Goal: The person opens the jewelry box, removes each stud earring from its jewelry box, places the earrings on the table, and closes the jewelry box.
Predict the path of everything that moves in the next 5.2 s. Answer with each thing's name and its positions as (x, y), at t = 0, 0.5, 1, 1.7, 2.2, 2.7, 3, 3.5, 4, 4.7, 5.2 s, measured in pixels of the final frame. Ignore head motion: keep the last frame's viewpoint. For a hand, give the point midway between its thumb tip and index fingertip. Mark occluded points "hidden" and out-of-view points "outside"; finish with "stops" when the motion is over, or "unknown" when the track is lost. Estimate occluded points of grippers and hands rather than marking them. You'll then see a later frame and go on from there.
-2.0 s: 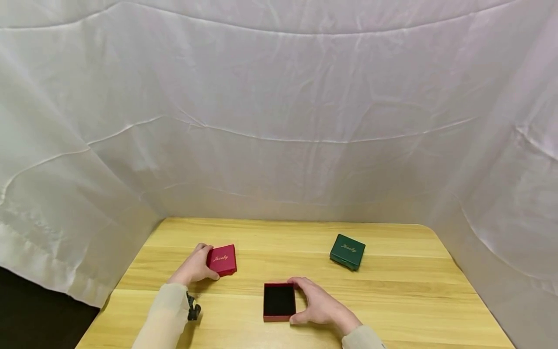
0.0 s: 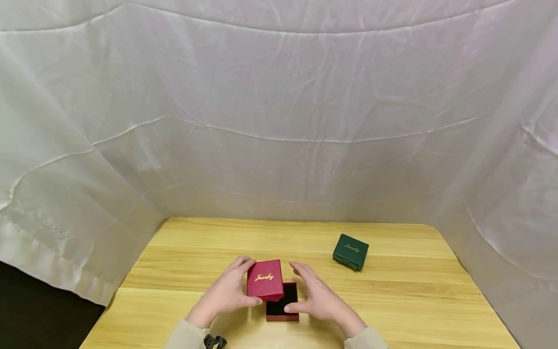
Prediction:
red jewelry box lid: (265, 279) (276, 292) (281, 294) stops
red jewelry box base: (282, 304) (282, 304) (282, 304) (282, 304) (282, 304) (282, 304) (282, 304) (282, 304) (282, 304) (280, 319) (276, 318)
left hand: (261, 279) (273, 292) (274, 295) (274, 298) (274, 298) (275, 300) (275, 300) (276, 302) (276, 301) (276, 301) (272, 295)
right hand: (288, 284) (286, 290) (290, 294) (290, 296) stops

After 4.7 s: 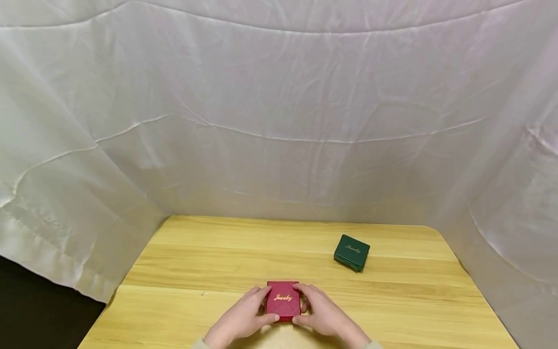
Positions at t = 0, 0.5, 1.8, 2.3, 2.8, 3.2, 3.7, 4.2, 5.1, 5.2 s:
red jewelry box lid: (283, 300) (281, 298) (241, 291) (235, 292) stops
red jewelry box base: (284, 320) (280, 319) (240, 311) (233, 311) (232, 312) (232, 312) hidden hidden hidden hidden
left hand: (277, 301) (273, 295) (234, 289) (228, 289) (226, 289) (224, 284) (241, 279) (278, 289) (314, 282) (315, 281)
right hand: (293, 302) (290, 300) (251, 292) (245, 292) (245, 293) (258, 287) (301, 276) (342, 263) (366, 249) (365, 249)

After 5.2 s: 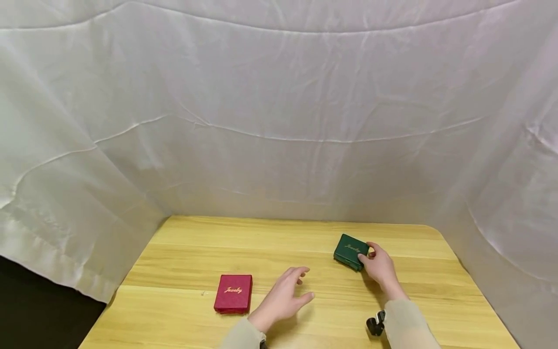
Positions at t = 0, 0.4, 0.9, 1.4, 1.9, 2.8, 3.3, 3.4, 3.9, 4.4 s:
green jewelry box lid: (351, 250) (350, 251) (346, 258) (338, 266) (334, 269) (309, 286) (304, 294) stops
green jewelry box base: hidden (346, 266) (343, 274) (334, 283) (332, 286) (309, 306) (304, 315) stops
left hand: (314, 281) (316, 277) (322, 274) (327, 271) (322, 270) (298, 283) (292, 291) stops
right hand: (365, 248) (363, 251) (357, 257) (349, 265) (345, 267) (320, 283) (315, 291) stops

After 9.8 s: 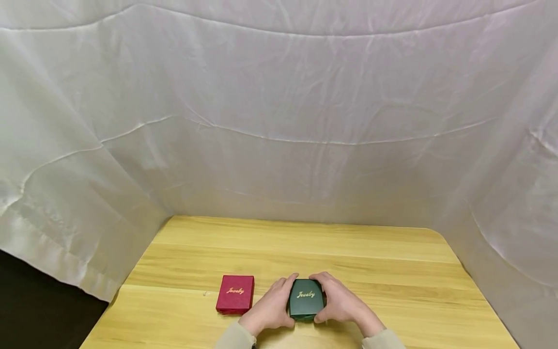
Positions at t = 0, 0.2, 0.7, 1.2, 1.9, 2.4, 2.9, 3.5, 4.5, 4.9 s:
green jewelry box lid: (306, 297) (307, 296) (307, 295) (313, 290) (321, 269) (320, 265) stops
right hand: (312, 298) (312, 297) (313, 296) (319, 289) (327, 271) (327, 266) (326, 264) (326, 262) (322, 270) (316, 285)

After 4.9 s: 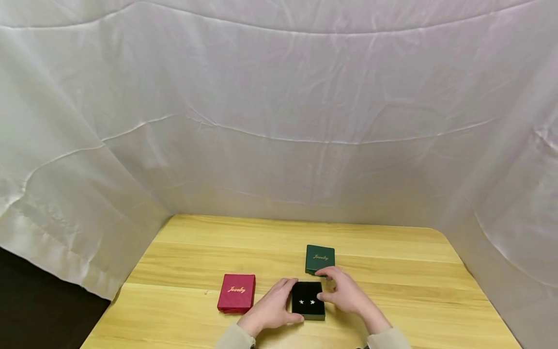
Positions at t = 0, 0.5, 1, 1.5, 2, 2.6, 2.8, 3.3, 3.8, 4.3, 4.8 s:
star stud earring: (312, 302) (312, 302) (312, 302) (312, 302) (312, 303) (313, 303) (313, 303) (313, 304) (322, 297) (347, 295) (364, 304)
right hand: (317, 284) (314, 296) (313, 300) (313, 302) (313, 303) (314, 304) (315, 304) (315, 305) (323, 296) (349, 294) (366, 301)

